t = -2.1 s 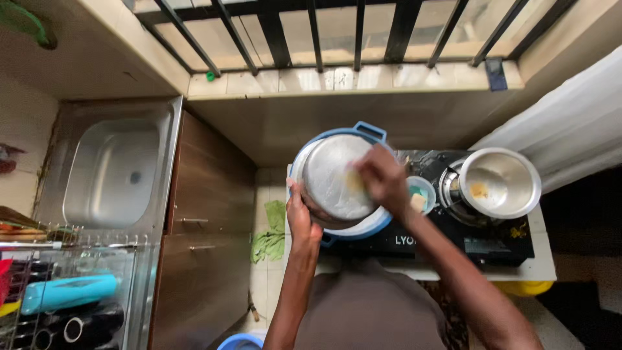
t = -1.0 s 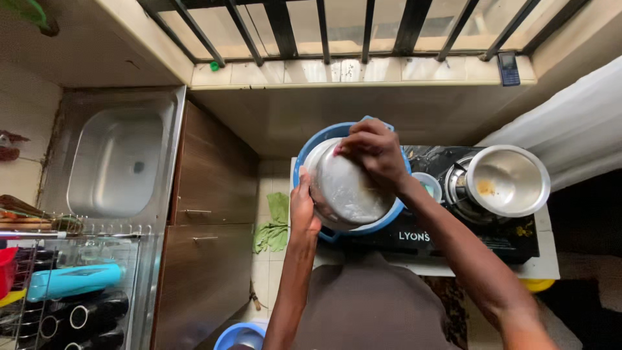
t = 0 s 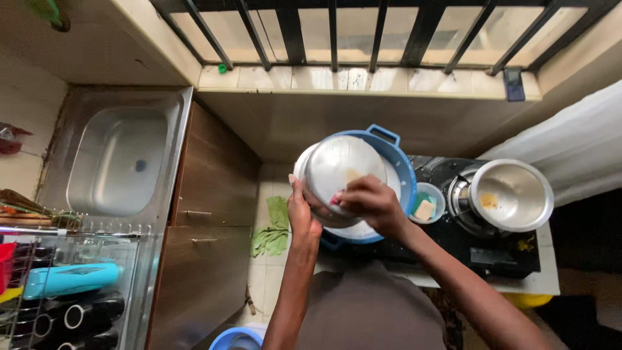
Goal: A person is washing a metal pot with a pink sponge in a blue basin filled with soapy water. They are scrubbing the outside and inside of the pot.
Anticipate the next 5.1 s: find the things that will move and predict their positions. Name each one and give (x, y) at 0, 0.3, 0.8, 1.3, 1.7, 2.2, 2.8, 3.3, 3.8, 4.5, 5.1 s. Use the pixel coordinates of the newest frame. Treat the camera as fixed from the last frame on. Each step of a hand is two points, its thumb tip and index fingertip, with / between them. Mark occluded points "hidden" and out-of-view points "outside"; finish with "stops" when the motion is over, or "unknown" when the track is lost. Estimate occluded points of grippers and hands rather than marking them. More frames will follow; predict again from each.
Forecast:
metal pot: (339, 180) (339, 180) (338, 177) (340, 179) (348, 185) (340, 176) (347, 193) (354, 191) (355, 186) (358, 184) (346, 187)
pink sponge: (338, 199) (340, 198) (371, 165) (347, 197) (350, 159) (360, 160) (335, 179) (350, 161) (362, 146) (366, 175) (368, 190)
left hand: (293, 180)/(311, 181) (293, 179)/(309, 178) (296, 179)/(310, 177) (296, 181)/(309, 179) (310, 180)/(325, 184) (318, 185)/(323, 206) (330, 190)/(324, 219) (331, 193)/(326, 223) (329, 192)/(322, 223) (314, 203)/(310, 221) (330, 181)/(336, 192)
right hand: (343, 209)/(342, 207) (343, 206)/(344, 204) (373, 169)/(374, 174) (352, 200)/(351, 207) (359, 163)/(354, 170) (365, 159)/(356, 161) (335, 182)/(338, 176) (351, 169)/(349, 172) (359, 151)/(363, 148) (383, 155)/(376, 145) (364, 169)/(359, 170)

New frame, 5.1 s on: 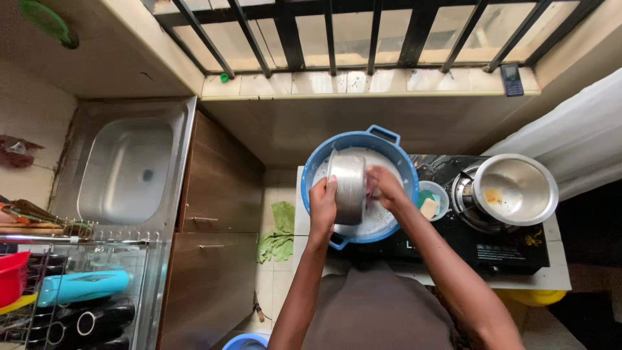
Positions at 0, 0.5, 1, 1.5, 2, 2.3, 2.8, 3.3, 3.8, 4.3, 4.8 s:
metal pot: (348, 187) (344, 189) (346, 184) (356, 189) (358, 196) (365, 199) (344, 174) (340, 170) (344, 195) (345, 195) (351, 197)
pink sponge: (370, 190) (362, 180) (354, 170) (346, 160) (349, 165) (357, 182) (370, 210) (363, 203) (372, 170) (342, 159) (338, 167)
left hand: (332, 182)/(339, 192) (342, 182)/(337, 180) (340, 163)/(344, 173) (348, 171)/(353, 180) (349, 170)/(355, 189) (354, 186)/(360, 204) (336, 192)/(349, 198) (327, 190)/(344, 196) (326, 191)/(331, 191) (327, 179)/(334, 181) (326, 169)/(336, 178)
right hand: (365, 170)/(361, 171) (366, 171)/(369, 177) (348, 193)/(343, 180) (354, 172)/(351, 158) (359, 178)/(354, 163) (377, 162)/(373, 168) (371, 196)/(365, 207) (372, 189)/(368, 199) (369, 158)/(370, 160) (353, 155)/(342, 156) (342, 175)/(337, 169)

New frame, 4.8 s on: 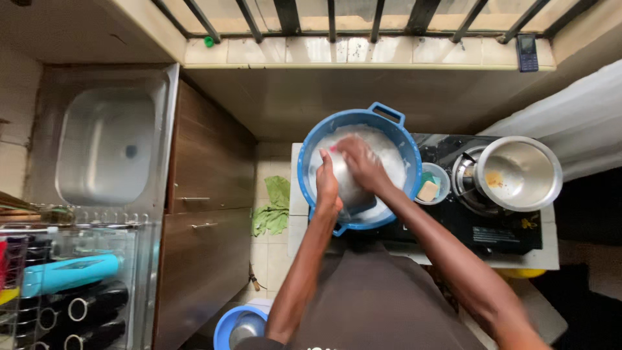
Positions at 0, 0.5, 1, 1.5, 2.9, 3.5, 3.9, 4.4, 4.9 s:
metal pot: (350, 183) (336, 184) (341, 180) (343, 176) (360, 155) (356, 161) (353, 162) (352, 162) (357, 173)
pink sponge: (336, 149) (361, 149) (341, 142) (366, 164) (420, 157) (351, 194) (357, 192) (361, 196) (365, 200)
left hand: (324, 153)/(334, 161) (309, 162)/(320, 160) (330, 162)/(327, 165) (354, 142)/(355, 151) (331, 166)/(323, 159) (328, 161)/(325, 154) (327, 155)/(321, 147) (324, 169)/(319, 151) (325, 163)/(327, 151)
right hand: (340, 158)/(334, 151) (359, 142)/(355, 140) (346, 147)/(345, 147) (354, 180)/(367, 160) (403, 154)/(410, 154) (356, 211)/(345, 195) (367, 201)/(359, 199) (350, 211)/(336, 204) (375, 205)/(368, 207)

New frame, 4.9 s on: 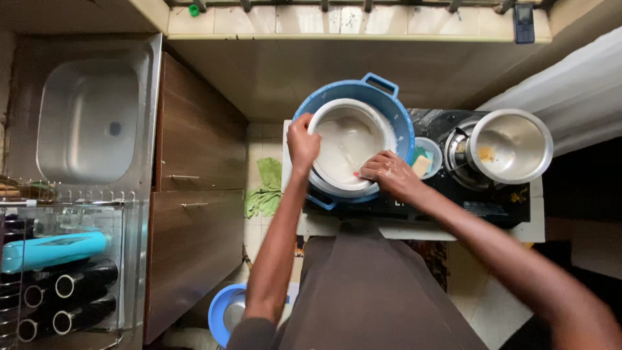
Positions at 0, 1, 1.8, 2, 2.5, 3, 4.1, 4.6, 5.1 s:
metal pot: (351, 146) (345, 134) (350, 142) (353, 142) (354, 144) (346, 143) (338, 140) (338, 139) (336, 134)
pink sponge: (359, 174) (342, 175) (346, 175) (335, 154) (331, 131) (330, 130) hidden (349, 157) (339, 168)
left hand: (318, 136)/(320, 124) (315, 135)/(310, 115) (322, 135)/(318, 123) (322, 135)/(320, 129) (322, 136)/(320, 139) (315, 137)/(314, 140) (312, 132)/(310, 120) stops
right hand: (368, 179)/(362, 181) (363, 198)/(335, 173) (346, 182)/(347, 186) (332, 167)/(325, 164) (335, 160)/(329, 135) (342, 153)/(332, 135) (354, 167)/(349, 165) (369, 166)/(350, 159) (367, 173)/(344, 169)

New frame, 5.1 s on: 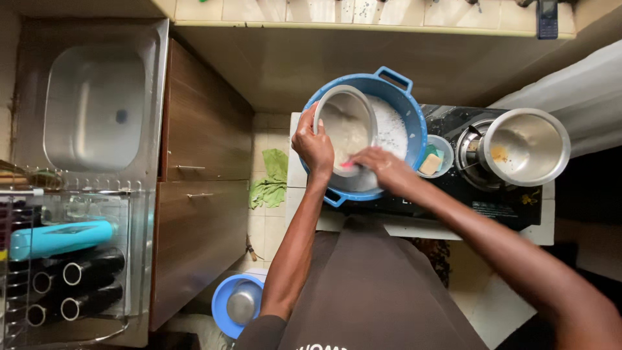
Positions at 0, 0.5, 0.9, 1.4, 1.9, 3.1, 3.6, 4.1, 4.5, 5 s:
metal pot: (345, 130) (353, 132) (364, 137) (357, 133) (366, 131) stops
pink sponge: (347, 164) (359, 134) (359, 136) (360, 139) (361, 141) (347, 133) (356, 138) (365, 143) (364, 147) (398, 147)
beige soap bar: (431, 164) (431, 164) (431, 164) (431, 164) (431, 164) hidden hidden (459, 132) (434, 164) (434, 164)
left hand: (320, 125)/(318, 110) (326, 125)/(323, 115) (332, 128)/(330, 127) (335, 124)/(330, 115) (327, 132)/(321, 124) (338, 123)/(347, 124) (375, 135)/(379, 132) (356, 142)/(362, 138) (358, 144)/(355, 139) (341, 131)/(320, 115)
right hand: (375, 170)/(352, 166) (359, 144)/(353, 138) (327, 147)/(331, 146) (330, 158)/(327, 160) (364, 143)/(363, 131) (422, 161)/(428, 150) (369, 130)/(366, 110) (445, 131)/(443, 128) (443, 150)/(440, 141) (399, 152)/(407, 151)

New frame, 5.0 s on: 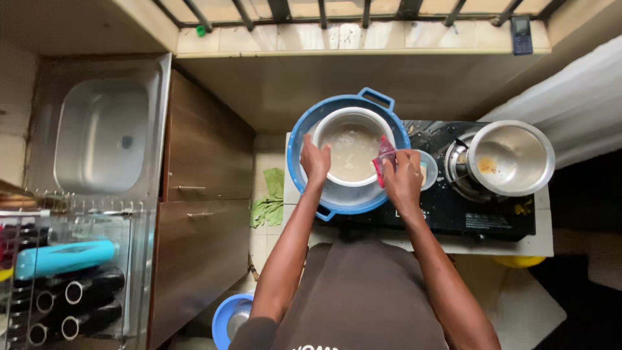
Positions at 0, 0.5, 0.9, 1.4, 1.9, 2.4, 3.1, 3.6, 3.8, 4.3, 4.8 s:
metal pot: (353, 147) (348, 120) (350, 130) (341, 133) (353, 160) (356, 158) (355, 154) (351, 154) stops
pink sponge: (384, 160) (335, 167) (313, 182) (380, 157) (346, 144) (342, 143) (336, 141) (334, 135) (341, 138) (345, 175) (325, 145)
left hand: (329, 147)/(310, 133) (347, 152)/(339, 152) (346, 153)/(344, 151) (336, 156)/(324, 150) (326, 145)/(320, 142) (324, 146)/(322, 145) (324, 143)/(321, 145) (321, 140)/(320, 143) (319, 141)/(315, 139) stops
right hand: (385, 166)/(393, 164) (333, 178)/(331, 166) (315, 189)/(315, 175) (374, 163)/(370, 152) (339, 169)/(336, 157) (322, 173)/(325, 170) (329, 148)/(328, 140) (341, 162)/(324, 146) (342, 147)/(336, 147) (343, 176)/(345, 166) (322, 161)/(317, 146)

